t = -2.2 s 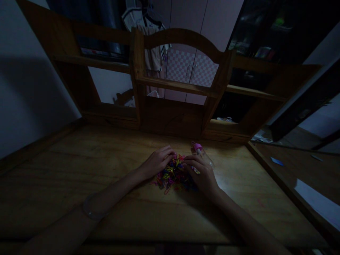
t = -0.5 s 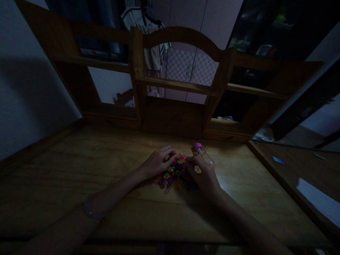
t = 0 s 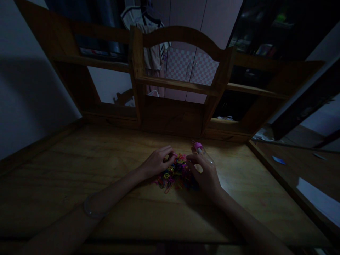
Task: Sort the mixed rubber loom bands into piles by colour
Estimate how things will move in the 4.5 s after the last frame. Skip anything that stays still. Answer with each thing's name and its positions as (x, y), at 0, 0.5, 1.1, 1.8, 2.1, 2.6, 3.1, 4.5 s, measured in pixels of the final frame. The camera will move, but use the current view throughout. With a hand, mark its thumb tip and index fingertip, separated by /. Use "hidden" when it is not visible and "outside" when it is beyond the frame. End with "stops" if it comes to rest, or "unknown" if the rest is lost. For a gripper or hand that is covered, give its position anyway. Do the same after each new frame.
pile of mixed-colour loom bands: (176, 174) (177, 174) (177, 174) (177, 174) (176, 174) (177, 173) (177, 173) (176, 166)
left hand: (175, 156)/(175, 159) (175, 157)/(173, 160) (176, 155)/(173, 161) (176, 156)/(177, 157) (174, 157)/(179, 156) (170, 156)/(181, 153) (168, 155)/(179, 152) (174, 155)/(177, 154)
right hand: (190, 163)/(187, 160) (191, 162)/(187, 160) (191, 162)/(187, 161) (190, 163)/(187, 161) (189, 164)/(186, 162) (195, 172)/(196, 177) unknown

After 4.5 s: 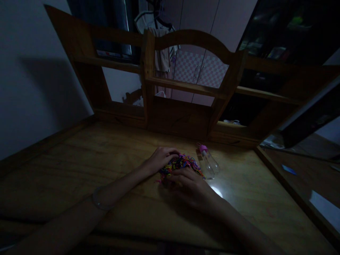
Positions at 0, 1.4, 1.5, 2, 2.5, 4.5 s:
right hand: (177, 191)/(169, 180) (186, 172)/(178, 165) (185, 175)/(176, 168) (175, 194)/(165, 183) (183, 176)/(178, 167) unknown

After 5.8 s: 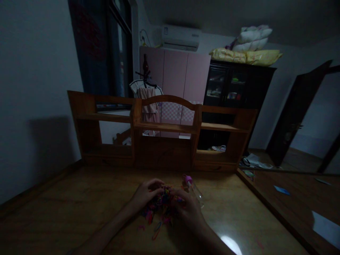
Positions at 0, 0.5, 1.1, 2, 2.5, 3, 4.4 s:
left hand: (164, 189)/(165, 185) (165, 193)/(167, 189) (165, 193)/(166, 188) (164, 197)/(167, 190) (166, 199)/(168, 191) (167, 200)/(169, 194) (164, 191)/(168, 187)
right hand: (175, 200)/(170, 194) (173, 201)/(167, 202) (173, 195)/(174, 200) unknown

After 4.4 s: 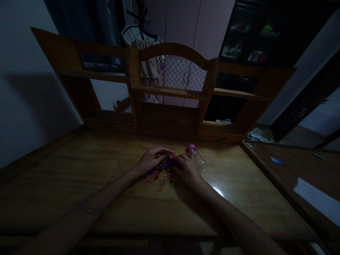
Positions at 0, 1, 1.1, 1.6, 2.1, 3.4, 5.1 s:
pile of mixed-colour loom bands: (166, 168) (168, 166) (168, 166) (164, 165) (165, 166) (182, 182) (189, 193)
left hand: (168, 156)/(172, 153) (165, 153)/(169, 152) (165, 153)/(169, 152) (163, 149)/(168, 149) (161, 147)/(164, 146) (180, 164)/(186, 169) unknown
right hand: (174, 166)/(171, 160) (181, 157)/(176, 155) (180, 157)/(176, 154) (169, 171)/(168, 156) (177, 162)/(172, 158) (188, 167)/(183, 174) (202, 183)/(193, 173)

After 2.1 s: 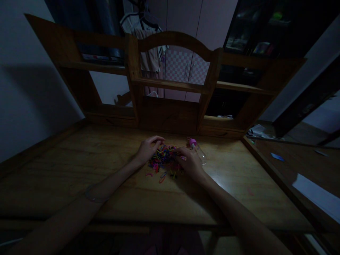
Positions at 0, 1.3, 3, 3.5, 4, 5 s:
pile of mixed-colour loom bands: (166, 159) (182, 176) (189, 186) stops
left hand: (161, 141)/(165, 140) (181, 158)/(186, 163) unknown
right hand: (177, 156)/(173, 152) (188, 160)/(184, 167) (203, 176)/(193, 167) (218, 139)/(209, 141) (208, 149)/(203, 147) (200, 165)/(198, 164)

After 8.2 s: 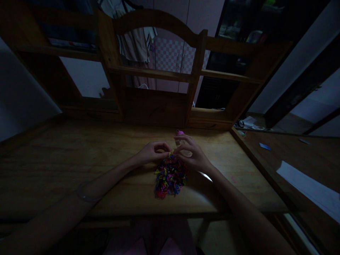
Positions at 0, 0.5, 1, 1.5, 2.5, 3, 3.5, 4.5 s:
yellow loom band: (171, 154) (170, 154) (168, 154) (171, 155) (169, 152) (121, 138) (115, 143) (115, 143)
left hand: (171, 154)/(170, 153) (171, 155)/(170, 153) (171, 154)/(170, 152) (171, 155)/(171, 154) (170, 152)/(171, 151) (125, 137)/(128, 137) unknown
right hand: (176, 155)/(174, 154) (175, 159)/(173, 157) (175, 161)/(173, 159) (177, 156)/(175, 155) (180, 148)/(179, 147) (192, 139)/(190, 139) (196, 139)/(194, 139) (195, 140)/(193, 140)

